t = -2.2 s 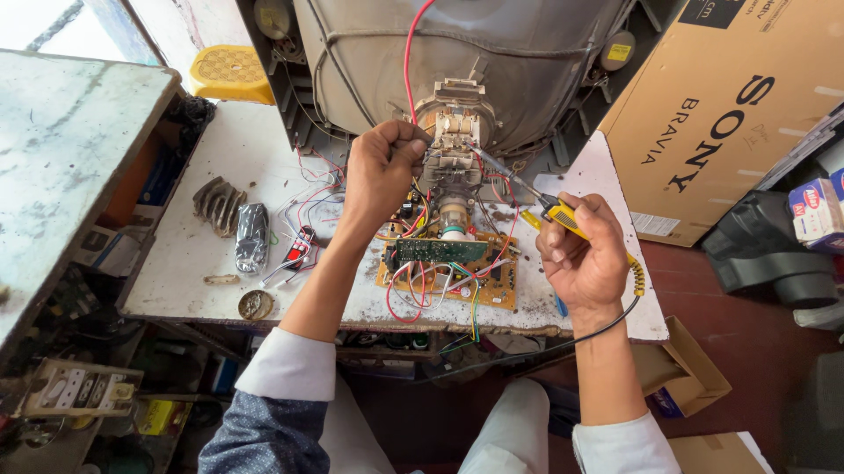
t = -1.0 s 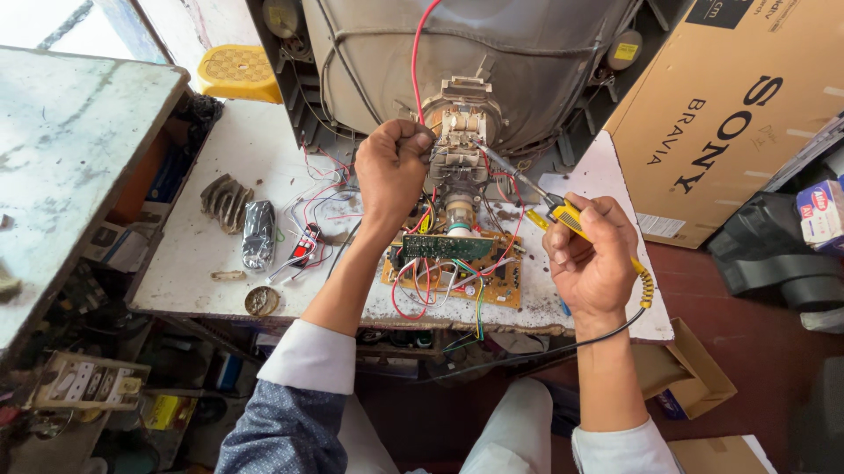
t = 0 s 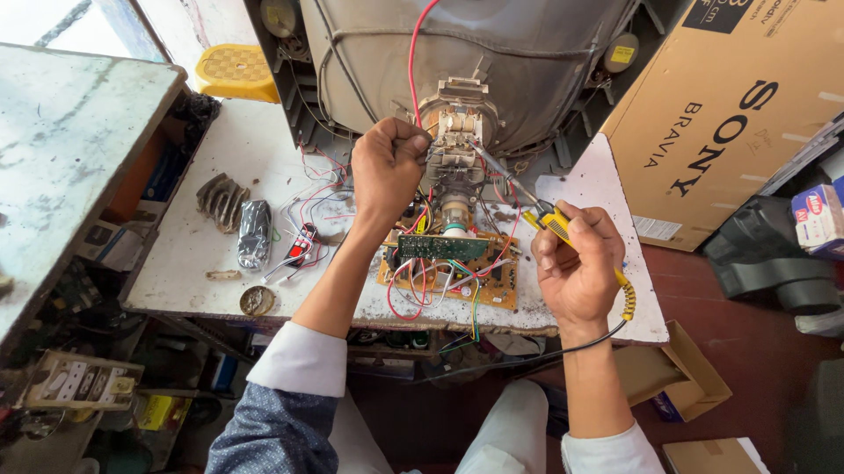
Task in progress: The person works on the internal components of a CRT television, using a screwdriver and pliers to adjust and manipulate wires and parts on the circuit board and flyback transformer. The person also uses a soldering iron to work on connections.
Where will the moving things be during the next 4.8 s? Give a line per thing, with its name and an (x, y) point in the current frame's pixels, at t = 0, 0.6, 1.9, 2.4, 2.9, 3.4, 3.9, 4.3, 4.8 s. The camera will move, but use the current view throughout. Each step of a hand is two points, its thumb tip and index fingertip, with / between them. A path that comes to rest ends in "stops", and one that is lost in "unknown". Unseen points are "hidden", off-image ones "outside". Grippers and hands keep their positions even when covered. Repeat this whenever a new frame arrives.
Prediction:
yellow soldering iron: (553, 221) (546, 224) (576, 261) (523, 301) (173, 249) (174, 248) (192, 248) stops
yellow tester screwdriver: (531, 219) (531, 219) (531, 219) (531, 219) (531, 219) (547, 229) (682, 203) (557, 200) (539, 207)
left hand: (420, 137)/(423, 140) (420, 135)/(422, 135) (413, 136)/(418, 138) (365, 165)/(363, 148) (213, 280)/(226, 287) (168, 252)/(170, 254) (187, 270)/(175, 248) (375, 220)/(373, 194) (443, 169)/(433, 159)
right hand: (581, 225)/(563, 215) (574, 229)/(561, 220) (611, 273)/(598, 258) (530, 316)/(543, 299) (328, 345)/(334, 309) (553, 238)/(557, 239) (663, 220)/(666, 219) (515, 183)/(520, 168) (499, 180)/(501, 165)

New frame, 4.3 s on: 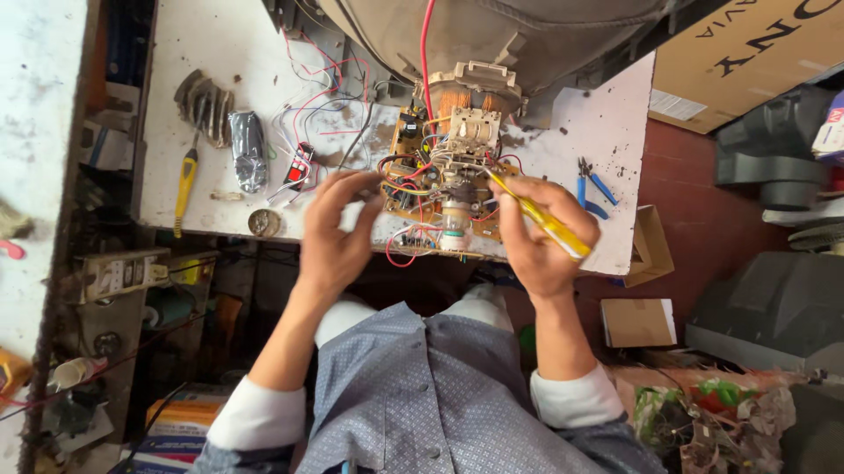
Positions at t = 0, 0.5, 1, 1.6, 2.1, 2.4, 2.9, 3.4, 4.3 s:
yellow tester screwdriver: (543, 221) (528, 212) (553, 202) (554, 165) (569, 143) (558, 150) (575, 181) (552, 210) (596, 138)
left hand: (374, 200)/(372, 177) (443, 163)/(434, 147) (438, 170)/(429, 148) (435, 172)/(430, 155) (431, 175)/(426, 158) (431, 175)/(426, 159) (433, 175)/(427, 159) (439, 172)/(430, 149) (446, 177)/(428, 143)
right hand: (509, 196)/(517, 182) (496, 181)/(501, 165) (520, 174)/(515, 166) (513, 138)/(507, 146) (520, 126)/(507, 139) (513, 126)/(512, 144) (530, 164)/(529, 150) (514, 183)/(525, 177) (552, 149)/(547, 149)

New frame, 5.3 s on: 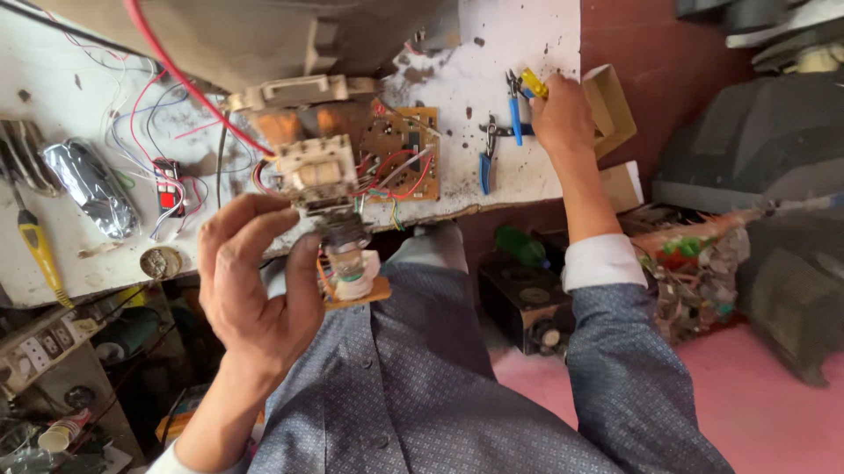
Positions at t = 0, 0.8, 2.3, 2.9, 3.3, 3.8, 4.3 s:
yellow tester screwdriver: (534, 84) (534, 46) stops
blue-handled cutting pliers: (516, 103) (525, 94) (381, 177) (376, 172) (396, 175) (361, 174) (347, 165)
left hand: (310, 230)/(287, 210) (358, 257)/(332, 254) (356, 224)/(327, 215) (354, 229)/(325, 220) (352, 231)/(325, 221) (356, 226)/(329, 225) (357, 225)/(328, 227)
right hand: (529, 88)/(545, 78) (524, 103)/(530, 76) (408, 175)/(370, 125) (405, 170)/(355, 128) (427, 183)/(370, 133) (414, 181)/(347, 145) (415, 171)/(342, 143)

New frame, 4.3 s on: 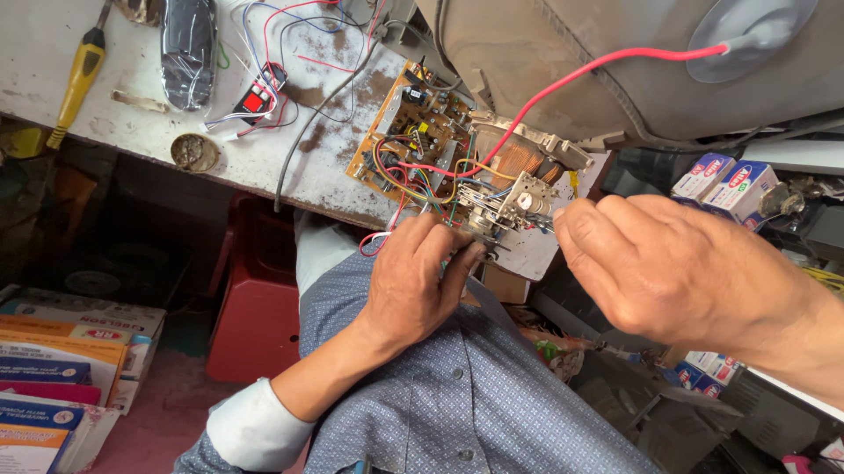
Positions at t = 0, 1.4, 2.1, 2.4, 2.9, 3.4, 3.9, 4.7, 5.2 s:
yellow tester screwdriver: (574, 182) (574, 182) (574, 182) (574, 182) (574, 182) (574, 182) (574, 182) (574, 182) (613, 194)
blue-handled cutting pliers: (547, 222) (578, 253) (557, 234) (554, 232) (555, 230) (551, 226) (548, 226) (627, 294) (584, 323)
left hand: (480, 251)/(461, 242) (467, 252)/(455, 240) (469, 253)/(456, 239) (471, 253)/(457, 240) (472, 252)/(460, 237) (468, 250)/(465, 232) (464, 247)/(459, 234) (590, 242)/(575, 244) (639, 206)/(616, 198)
right hand: (605, 258)/(575, 215) (613, 274)/(607, 235) (603, 262)/(583, 219) (602, 265)/(581, 216) (602, 267)/(582, 216) (590, 255)/(578, 220) (584, 260)/(581, 227) (641, 302)/(627, 277) (608, 322)/(593, 303)

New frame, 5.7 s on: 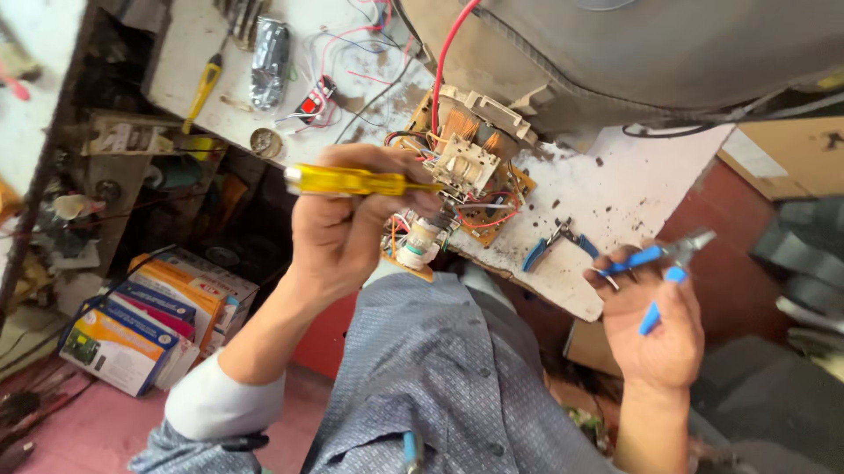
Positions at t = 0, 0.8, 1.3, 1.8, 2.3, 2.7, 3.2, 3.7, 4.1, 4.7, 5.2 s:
yellow tester screwdriver: (356, 182) (427, 200) (452, 187) (442, 194) (478, 209) (505, 203) (339, 156) (392, 179) (363, 181) (359, 217) (504, 299)
blue-handled cutting pliers: (659, 269) (633, 272) (622, 266) (618, 277) (618, 278) (619, 274) (503, 217) (470, 191) (473, 190) (618, 238) (597, 188)
left hand: (403, 193)/(401, 172) (407, 196)/(442, 173) (401, 185)/(449, 160) (410, 184)/(455, 171) (438, 201)/(481, 171) (452, 204)/(489, 174) (359, 169)/(356, 152) (419, 217)/(405, 191) (370, 181)/(384, 173) (387, 223)/(388, 186) (449, 298)/(474, 257)
right hand: (677, 292)/(646, 256) (644, 297)/(626, 256) (632, 298)/(610, 254) (626, 306)/(609, 256) (626, 308)/(608, 261) (623, 304)/(607, 261) (535, 252)/(538, 197) (520, 242)/(513, 184) (526, 240)/(520, 183) (601, 236)/(636, 231) (510, 298)/(507, 260)

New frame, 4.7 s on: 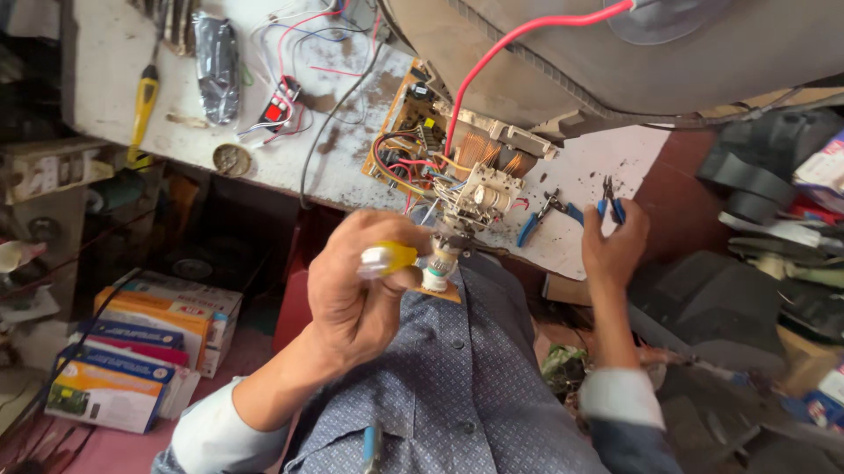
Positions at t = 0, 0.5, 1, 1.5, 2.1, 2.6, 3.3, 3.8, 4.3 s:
yellow tester screwdriver: (389, 258) (535, 300) (576, 221) (551, 236) (499, 179) hidden hidden hidden (621, 229)
blue-handled cutting pliers: (609, 207) (607, 182) stops
left hand: (431, 272)/(426, 234) (482, 312)/(506, 275) (471, 248)/(426, 190) (469, 238)/(441, 206) (465, 236)/(442, 205) (449, 237)/(434, 214) (453, 235)/(441, 208) stops
right hand: (591, 203)/(622, 195) (541, 303)/(528, 262) (556, 231)/(588, 196) (522, 247)/(558, 223) (507, 196)/(486, 167) (441, 205)/(353, 161) (407, 199)/(358, 162) (429, 199)/(370, 160) (607, 247)/(622, 213)

